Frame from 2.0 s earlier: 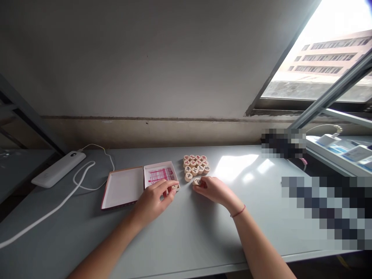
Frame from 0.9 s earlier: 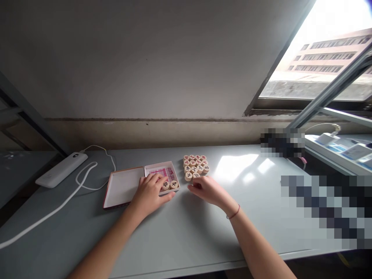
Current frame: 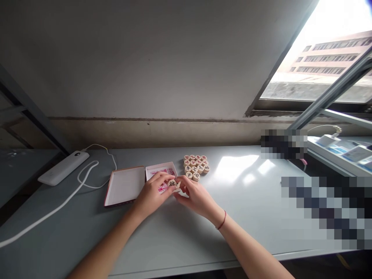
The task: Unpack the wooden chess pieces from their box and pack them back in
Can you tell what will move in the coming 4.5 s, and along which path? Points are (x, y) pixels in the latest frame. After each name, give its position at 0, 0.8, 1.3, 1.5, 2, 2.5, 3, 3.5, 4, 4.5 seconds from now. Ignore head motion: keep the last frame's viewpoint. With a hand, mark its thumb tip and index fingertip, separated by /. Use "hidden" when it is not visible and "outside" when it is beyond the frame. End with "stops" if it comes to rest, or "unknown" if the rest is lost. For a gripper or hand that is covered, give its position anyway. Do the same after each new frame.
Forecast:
wooden chess piece, black character: (177, 185) (204, 180) (203, 180) hidden hidden hidden hidden hidden hidden hidden
wooden chess piece, black character: (172, 183) (173, 183) (177, 188) (197, 178) (205, 177) stops
wooden chess piece, black character: hidden hidden hidden hidden hidden hidden hidden (179, 187) (213, 178) (210, 181)
wooden chess piece, black character: (176, 185) (176, 185) (176, 185) (176, 185) (176, 185) (176, 185) (176, 184) (176, 185) (171, 177) (177, 189)
left hand: (173, 186)/(175, 180) (178, 187)/(174, 180) (180, 194)/(180, 191) (181, 194)/(181, 183) (173, 187)/(176, 181) (174, 193)/(171, 189) (178, 190)/(174, 185) (179, 188)/(179, 184) (171, 180)/(172, 172) (180, 192)/(180, 189)
right hand: (178, 194)/(176, 185) (206, 182)/(211, 185) (177, 194)/(183, 197) (197, 181)/(201, 182) (206, 181)/(210, 184) (206, 180)/(211, 185) (181, 192)/(176, 180) (181, 192)/(178, 186) (212, 175)/(216, 182) (180, 190)/(183, 188)

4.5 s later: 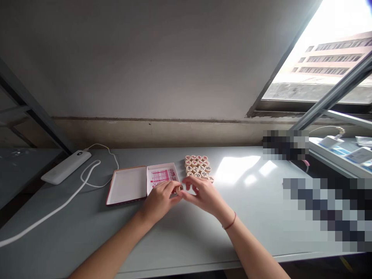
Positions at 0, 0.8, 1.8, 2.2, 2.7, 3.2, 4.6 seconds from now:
folded red-lined chessboard sheet: (162, 177) (162, 177) (160, 182) (159, 181) (203, 196) (205, 197) (209, 196)
wooden chess piece, black character: (179, 188) (212, 179) (209, 175) stops
left hand: (182, 192)/(181, 189) (179, 190)/(180, 182) (148, 178)/(154, 170) (148, 178)/(153, 167) (149, 177)/(150, 164) (156, 171)/(152, 163) (168, 210)/(164, 217)
right hand: (181, 190)/(185, 188) (210, 183)/(213, 177) (167, 178)/(166, 175) (164, 177)/(165, 174) (205, 186)/(206, 181) (203, 184)/(202, 183) (177, 210)/(182, 214)

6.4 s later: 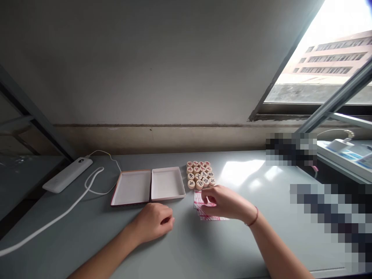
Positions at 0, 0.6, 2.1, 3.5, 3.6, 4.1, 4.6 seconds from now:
white box tray: (167, 184) (167, 184) (169, 197) (174, 214) stops
folded red-lined chessboard sheet: (210, 205) (205, 205) (165, 199) (173, 215) stops
wooden chess piece, red character: (189, 164) (189, 164) (189, 164) (169, 183) (167, 185) (172, 186) (164, 194)
left hand: (170, 218)/(162, 222) (164, 207)/(164, 215) (158, 200)/(154, 176) (169, 186)/(174, 178) (169, 189)/(172, 182) (163, 196)/(163, 196) (155, 187)/(161, 185)
right hand: (204, 208)/(210, 208) (215, 214)/(216, 212) (168, 204)/(165, 199) (166, 184)/(167, 178) (167, 184)/(169, 178) (171, 190)/(168, 186) (165, 199)/(160, 194)

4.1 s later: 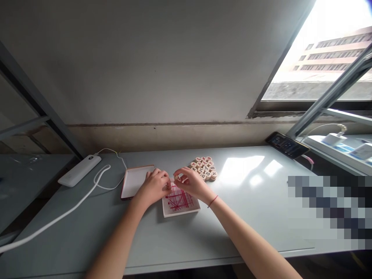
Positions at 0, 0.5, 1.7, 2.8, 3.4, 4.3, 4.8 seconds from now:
wooden chess piece, red character: (177, 179) (170, 186) (170, 181) hidden hidden hidden hidden
wooden chess piece, red character: hidden hidden hidden (198, 157) (177, 177) (176, 187) (174, 188)
left hand: (169, 188)/(168, 188) (162, 179)/(167, 178) (167, 185)/(169, 184) (168, 187)/(173, 184) (178, 182)/(180, 175) (171, 191)/(174, 184) (176, 193)/(176, 188)
right hand: (176, 182)/(173, 178) (171, 191)/(166, 186) (176, 184)/(171, 178) (197, 161)/(195, 158) (175, 178)/(177, 174) (177, 192)/(175, 190) (181, 190)/(178, 187)

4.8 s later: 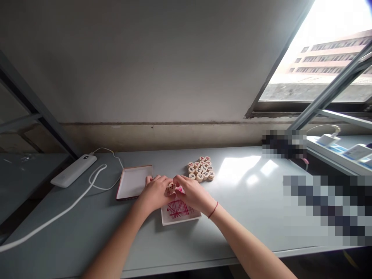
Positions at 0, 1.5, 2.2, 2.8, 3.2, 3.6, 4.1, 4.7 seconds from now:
wooden chess piece, red character: (202, 159) (183, 178) (188, 180) (182, 184) (180, 182) stops
wooden chess piece, red character: (208, 159) (208, 159) (208, 159) (208, 159) (208, 159) (208, 159) (206, 159) (191, 171)
left hand: (174, 194)/(174, 188) (180, 185)/(185, 175) (176, 187)/(177, 188) (174, 189)/(176, 181) (172, 190)/(177, 184) (178, 191)/(179, 182) (179, 189)/(180, 184) (189, 180)/(191, 166)
right hand: (179, 191)/(175, 187) (180, 178)/(180, 177) (185, 186)/(178, 183) (183, 188)/(181, 187) (184, 188)/(181, 188) (192, 176)/(189, 174) (204, 159)/(206, 160) (190, 167)/(187, 165)

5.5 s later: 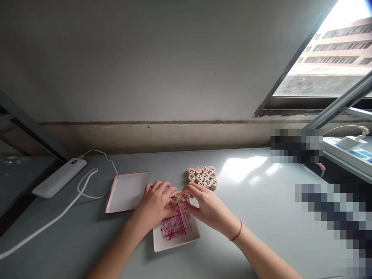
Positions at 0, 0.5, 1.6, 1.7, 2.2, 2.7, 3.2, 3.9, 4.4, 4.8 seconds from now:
wooden chess piece, red character: (192, 171) (192, 171) (176, 179) (176, 186) (185, 193) (171, 210) (167, 210) (165, 213) stops
left hand: (173, 202)/(177, 192) (160, 205)/(166, 201) (177, 194)/(177, 176) (176, 192)/(180, 178) (168, 216)/(168, 216) (161, 203)/(166, 199) (160, 202)/(165, 199) (161, 200)/(166, 200) stops
right hand: (188, 201)/(183, 198) (184, 201)/(180, 194) (172, 182)/(171, 177) (171, 188)/(170, 184) (182, 196)/(179, 192) (172, 215)/(169, 213) (172, 215)/(168, 217) (176, 216)/(169, 211) (195, 168)/(196, 167) (194, 171)/(193, 168)

